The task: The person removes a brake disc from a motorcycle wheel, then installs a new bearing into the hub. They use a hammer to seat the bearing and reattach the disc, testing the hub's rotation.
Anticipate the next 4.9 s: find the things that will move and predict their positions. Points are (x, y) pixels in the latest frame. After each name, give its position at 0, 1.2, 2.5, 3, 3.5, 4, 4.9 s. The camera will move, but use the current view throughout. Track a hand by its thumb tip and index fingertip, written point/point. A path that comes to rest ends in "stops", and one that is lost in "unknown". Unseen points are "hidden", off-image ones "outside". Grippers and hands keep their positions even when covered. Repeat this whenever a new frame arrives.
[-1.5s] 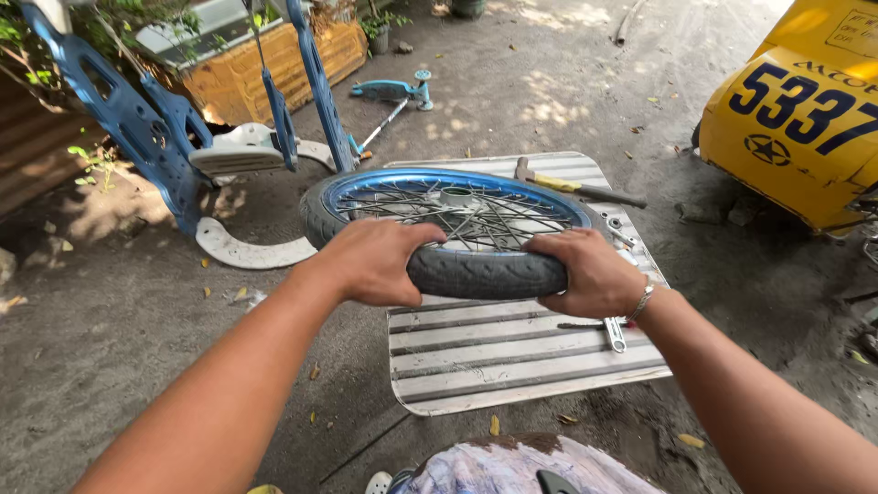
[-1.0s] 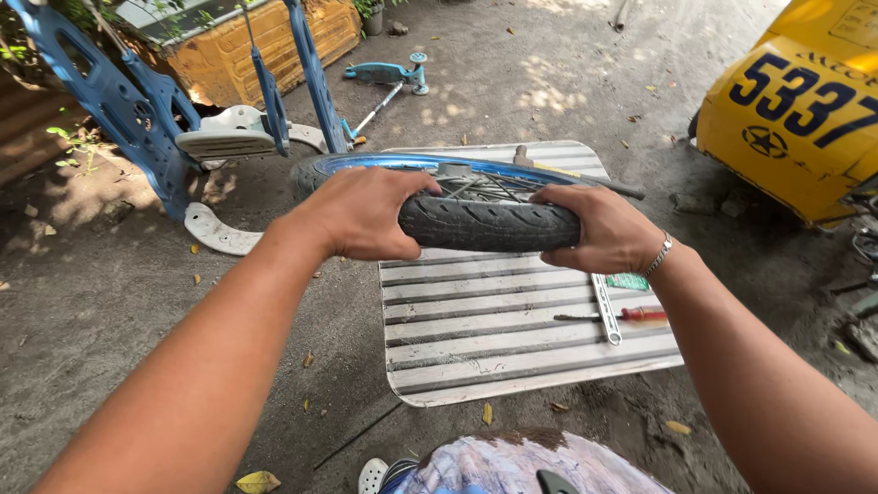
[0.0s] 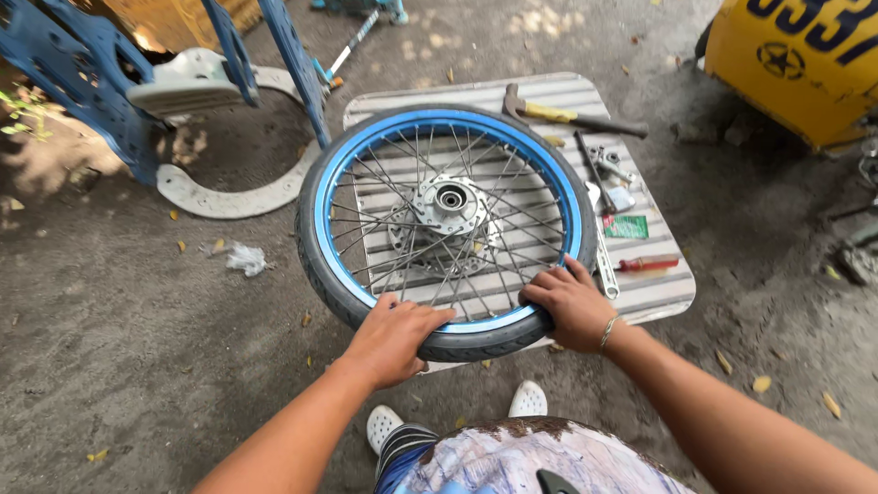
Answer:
small black and white bearing box: (620, 199) (637, 192) (481, 207) (493, 193) (497, 190) (497, 184) (493, 183)
left hand: (421, 369)/(449, 316) (495, 206)/(486, 209) (464, 210)/(463, 208) (475, 194)/(482, 184) (477, 191)/(481, 189) (477, 183)/(477, 175) (473, 182)/(466, 173)
right hand: (548, 332)/(522, 304) (629, 212)/(646, 185) (487, 235)/(469, 191) (518, 177)/(489, 210) (517, 170)/(496, 201) (516, 156)/(495, 203) (513, 160)/(497, 205)

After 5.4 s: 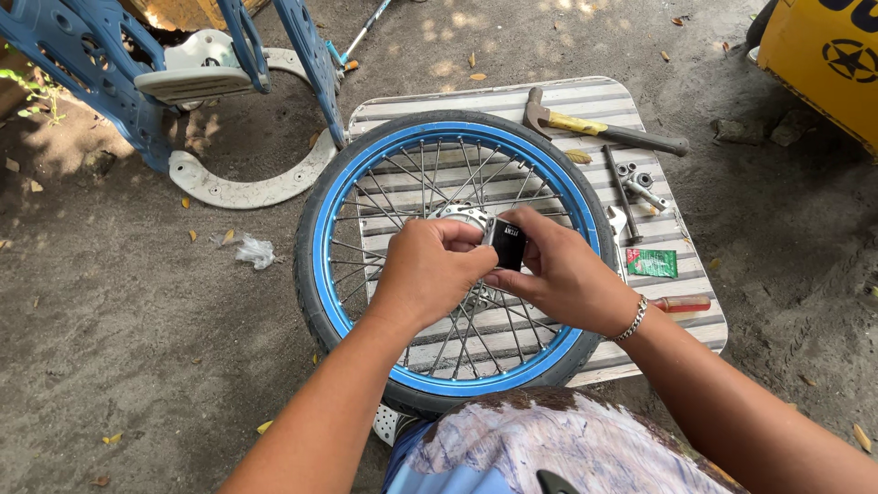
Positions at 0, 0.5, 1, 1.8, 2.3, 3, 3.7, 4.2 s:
small black and white bearing box: (505, 244) (508, 248) (512, 239) (505, 238) (592, 232) (593, 211) (594, 198) (594, 198)
bearing in clear and blue plastic wrap: hidden hidden hidden hidden (492, 237) (496, 228) (468, 266) (472, 266)
left hand: (487, 254)/(486, 247) (486, 253)/(483, 248) (485, 222)/(483, 198) (477, 245)/(486, 248) (479, 232)/(482, 233) (495, 234)/(483, 216) (480, 277)/(462, 258) (462, 259)/(462, 255)
right hand: (491, 283)/(503, 239) (501, 284)/(497, 231) (495, 275)/(497, 221) (496, 280)/(481, 217) (590, 259)/(607, 218) (592, 198)/(600, 180) (484, 263)/(485, 267) (489, 255)/(484, 258)

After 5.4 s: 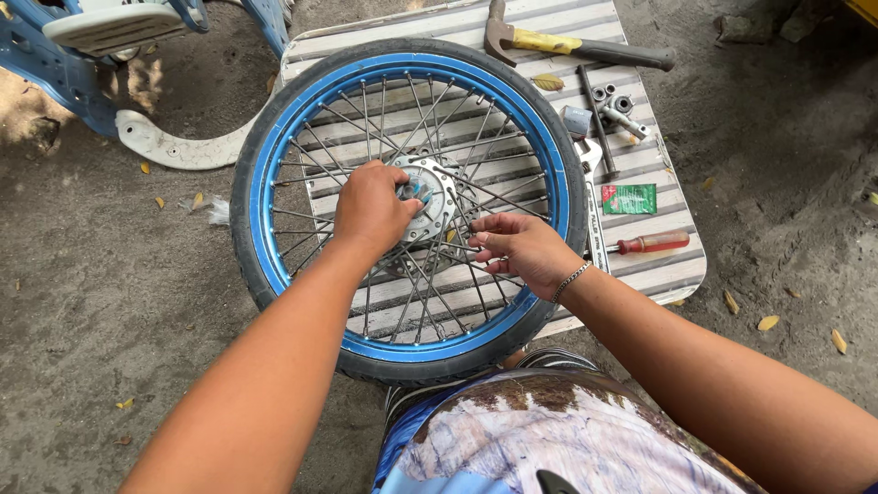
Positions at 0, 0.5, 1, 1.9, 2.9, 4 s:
bearing in clear and blue plastic wrap: (414, 193) (451, 234) (430, 223) (431, 200) (434, 222) (436, 228)
left hand: (420, 206)/(407, 182) (445, 245)/(430, 214) (426, 232)/(424, 222) (387, 248)/(382, 226) (393, 266)/(393, 217) (387, 276)/(389, 221)
right hand: (481, 236)/(472, 229) (453, 231)/(452, 232) (429, 243)/(430, 212) (430, 212)/(437, 189) (433, 239)/(438, 213) (435, 245)/(441, 219)

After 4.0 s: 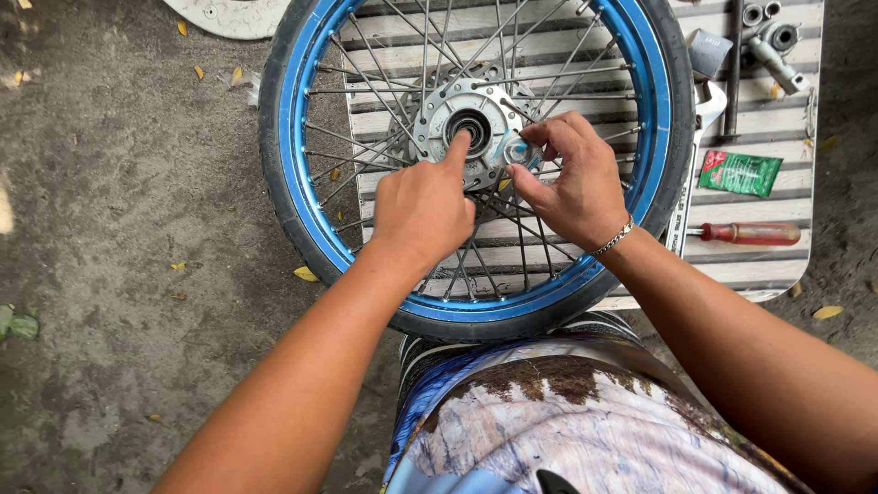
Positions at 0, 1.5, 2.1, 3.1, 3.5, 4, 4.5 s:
bearing in clear and blue plastic wrap: (517, 151) (528, 153) (463, 125) (463, 123) (478, 127) stops
left hand: (451, 202)/(460, 133) (443, 209)/(450, 158) (416, 210)/(399, 149) (460, 131)/(452, 115) (471, 133)/(462, 128) (476, 136)/(467, 135) (479, 136)/(469, 138)
right hand: (513, 172)/(526, 140) (522, 170)/(535, 139) (466, 144)/(472, 115) (480, 139)/(479, 121) (486, 139)/(490, 133) stops

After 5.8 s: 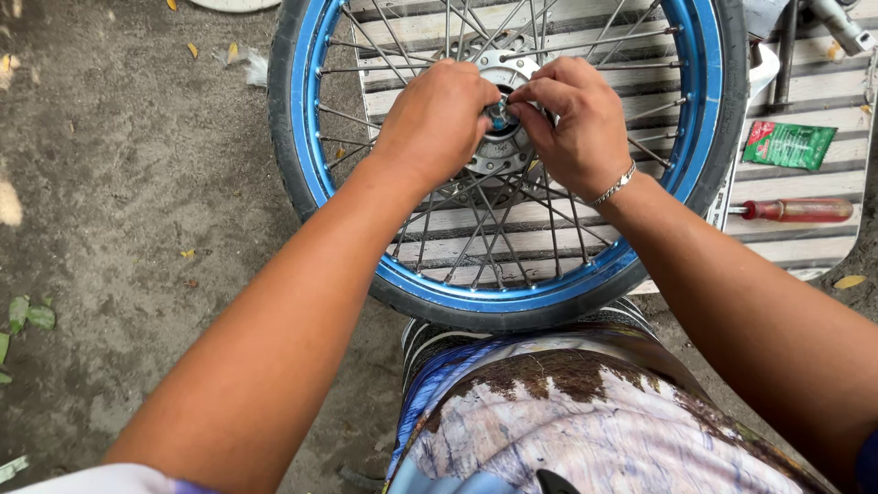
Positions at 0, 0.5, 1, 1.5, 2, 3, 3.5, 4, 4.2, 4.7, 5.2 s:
bearing in clear and blue plastic wrap: (498, 113) (503, 107) (500, 105) (498, 103) (497, 95) (548, 117) (541, 141) (526, 170) (517, 165) (494, 89) (495, 97)
left hand: (489, 122)/(493, 103) (488, 107)/(494, 92) (487, 104)/(489, 89) (487, 104)/(485, 91) (488, 101)/(476, 96) (536, 148)/(526, 113) (555, 175)/(508, 95) (545, 203)/(521, 149) (530, 186)/(510, 144) (500, 113)/(492, 72) (492, 116)/(487, 80)
right hand: (514, 109)/(517, 101) (520, 99)/(522, 91) (513, 120)/(514, 91) (515, 104)/(515, 91) (515, 98)/(520, 77) (585, 119)/(592, 78) (571, 147)/(578, 105) (557, 174)/(548, 149) (557, 162)/(550, 148) (562, 161)/(557, 152) (557, 167)/(549, 153)

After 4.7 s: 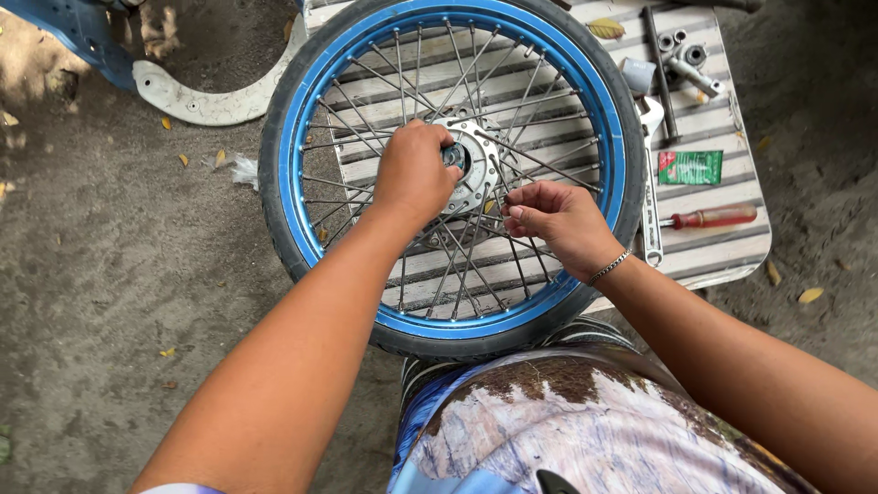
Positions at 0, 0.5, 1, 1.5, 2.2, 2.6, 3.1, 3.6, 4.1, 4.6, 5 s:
bearing in clear and blue plastic wrap: (453, 156) (455, 164) (454, 157) (476, 155) (491, 181) (499, 185) (490, 169) (472, 198) (460, 198) (434, 153) (450, 146)
left hand: (459, 174)/(449, 144) (454, 179)/(446, 152) (454, 175)/(447, 149) (469, 177)/(470, 128) (487, 194)/(495, 140) (502, 210)/(502, 156) (483, 174)/(484, 140) (458, 204)/(456, 185) (450, 198)/(457, 193) (441, 168)/(427, 150) (452, 158)/(442, 115)
right hand: (515, 209)/(510, 203) (511, 214)/(504, 204) (471, 211)/(463, 170) (490, 187)/(492, 156) (520, 165)/(513, 175) (517, 170)/(508, 163) (521, 173)/(513, 156) (487, 215)/(479, 187) (471, 219)/(462, 196) (481, 227)/(478, 206) (488, 225)/(486, 206)

